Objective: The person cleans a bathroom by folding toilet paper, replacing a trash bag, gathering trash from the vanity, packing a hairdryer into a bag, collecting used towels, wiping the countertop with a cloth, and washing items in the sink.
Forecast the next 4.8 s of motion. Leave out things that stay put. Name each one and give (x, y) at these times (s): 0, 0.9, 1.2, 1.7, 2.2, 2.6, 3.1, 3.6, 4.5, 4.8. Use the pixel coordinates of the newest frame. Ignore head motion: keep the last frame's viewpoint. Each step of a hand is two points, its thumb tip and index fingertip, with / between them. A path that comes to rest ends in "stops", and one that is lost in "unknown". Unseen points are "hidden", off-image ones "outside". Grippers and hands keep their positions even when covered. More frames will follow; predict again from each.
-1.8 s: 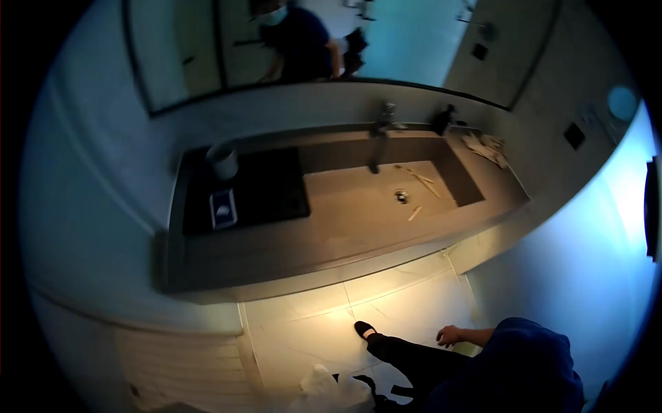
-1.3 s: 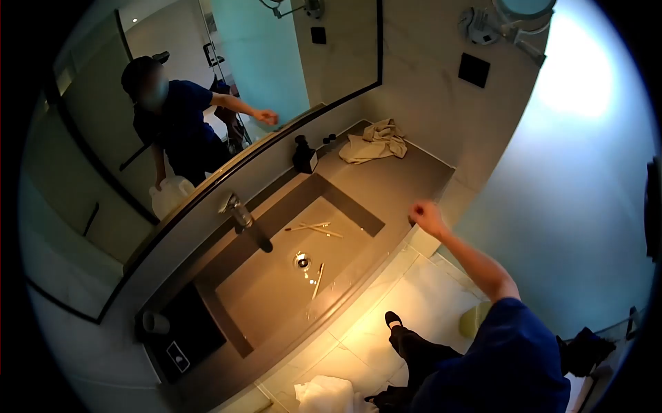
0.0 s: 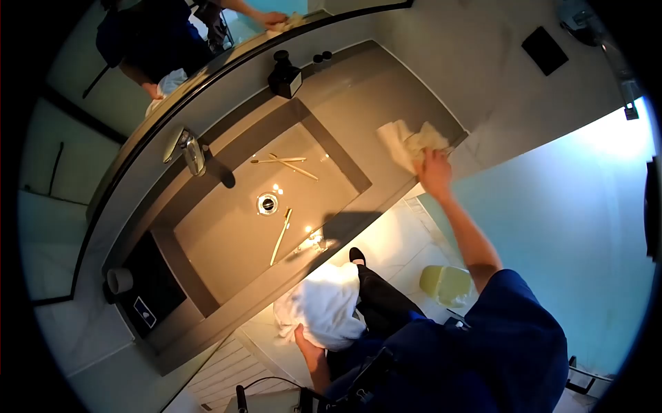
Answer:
bundle of white towels: (321, 305) (318, 304) (331, 291) (333, 289) (340, 287) (337, 282) stops
beige cleaning cloth: (412, 144) (435, 117) (404, 117) (406, 85) stops
small clear bottle with black cap: (327, 58) (327, 58) (327, 58) (327, 58) (329, 60) (394, 95) (373, 90) (363, 78) stops
small clear bottle with black cap: (318, 61) (318, 61) (318, 61) (318, 61) (323, 58) (388, 93) (367, 89) (355, 76) stops
left hand: (299, 326)/(309, 313) (303, 317)/(293, 312) (325, 309)/(307, 309) (315, 305)/(314, 292) (328, 309)/(326, 299) (321, 301)/(323, 290) stops
right hand: (416, 162)/(425, 152) (443, 134)/(451, 126) (419, 123)/(420, 117) (377, 77)/(376, 55) (323, 66)/(321, 56) (388, 100)/(386, 91) (369, 93)/(366, 82) (355, 83)/(353, 67) (364, 75)/(364, 68) (363, 77)/(363, 67)

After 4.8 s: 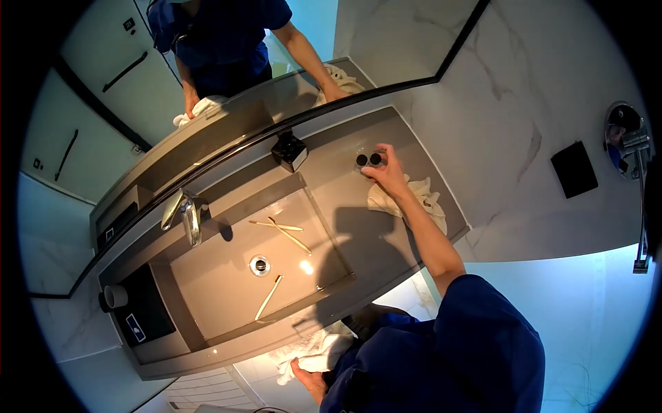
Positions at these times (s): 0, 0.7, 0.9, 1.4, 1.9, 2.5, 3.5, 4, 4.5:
bundle of white towels: (314, 348) (316, 349) (315, 349) (330, 347) (344, 345) (345, 380) (328, 365) (337, 346) (341, 341)
beige cleaning cloth: (408, 202) (400, 196) (395, 232) (425, 210) stops
small clear bottle with black cap: (375, 161) (375, 163) (375, 163) (375, 163) (386, 169) (363, 353) (357, 362) (344, 343) (343, 333)
left hand: (296, 361)/(301, 353) (298, 363)/(301, 354) (309, 362)/(291, 353) (321, 360)/(314, 349) (337, 362)/(321, 341) (361, 365)/(356, 356) (349, 369)/(345, 358) (343, 353)/(341, 347) (345, 346)/(344, 341)
right hand: (369, 165)/(372, 151) (404, 207)/(406, 188) (398, 252)/(399, 239) (394, 202)/(409, 179) (379, 179)/(386, 161) (360, 363)/(356, 345) (353, 356)/(358, 346) (368, 178)/(376, 158) (350, 160)/(358, 152)

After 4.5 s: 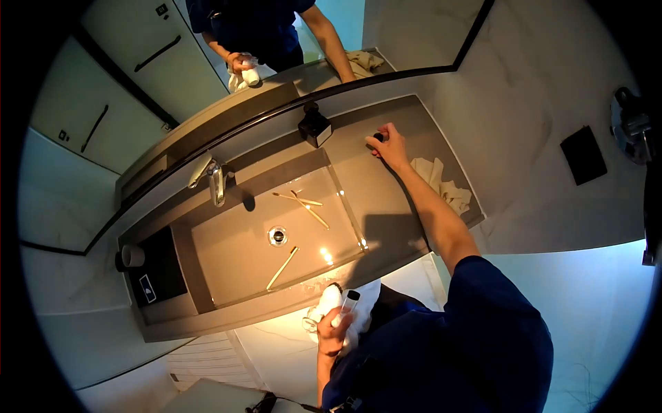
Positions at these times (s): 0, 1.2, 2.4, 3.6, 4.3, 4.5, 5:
bundle of white towels: (346, 312) (340, 319) (252, 364) (237, 345) stops
small clear bottle with black cap: (350, 304) (336, 303) (233, 349) (214, 272) (228, 218) stops
small clear bottle with black cap: (378, 139) (354, 262) (232, 170) (227, 275) (239, 216) (245, 209) (245, 210)
left hand: (350, 317)/(349, 312) (338, 316)/(338, 311) (238, 355)/(243, 352) (240, 334)/(238, 330) stops
right hand: (371, 138)/(379, 132) (343, 263)/(344, 257) (212, 162)/(215, 164) (212, 272)/(216, 274) (225, 209)/(226, 215) (229, 216)/(229, 209) (231, 214)/(228, 210)

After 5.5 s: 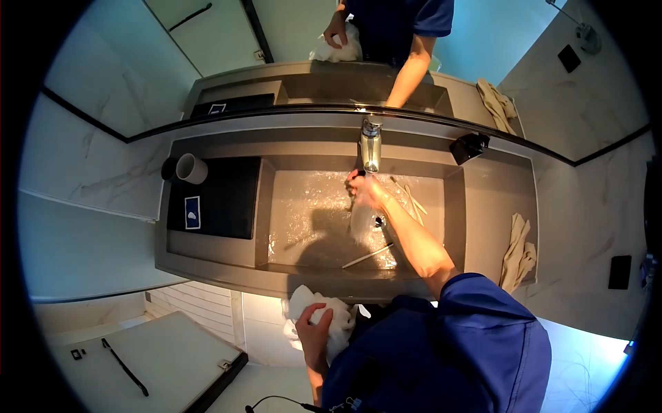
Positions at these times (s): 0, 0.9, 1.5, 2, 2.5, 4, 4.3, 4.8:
bundle of white towels: (321, 320) (321, 320) (320, 321) (324, 323) (323, 324) (310, 334) (283, 357) outside
small clear bottle with black cap: (354, 181) (358, 188) (353, 183) (347, 187) hidden (366, 223) (309, 344) hidden
small clear bottle with black cap: (362, 179) (372, 188) (362, 180) (357, 186) hidden (376, 216) (313, 337) hidden
left hand: (331, 313)/(325, 307) (330, 312)/(326, 306) (328, 317)/(324, 308) (328, 318)/(325, 310) (330, 320)/(327, 311) (308, 339)/(302, 329) (290, 369)/(281, 360) (332, 409)/(322, 411)
right hand: (353, 182)/(351, 178) (359, 188)/(355, 181) (348, 186)/(349, 178) (344, 191)/(343, 183) (351, 195)/(349, 182) (370, 234)/(364, 222) (322, 352)/(305, 347) (290, 384)/(280, 378)

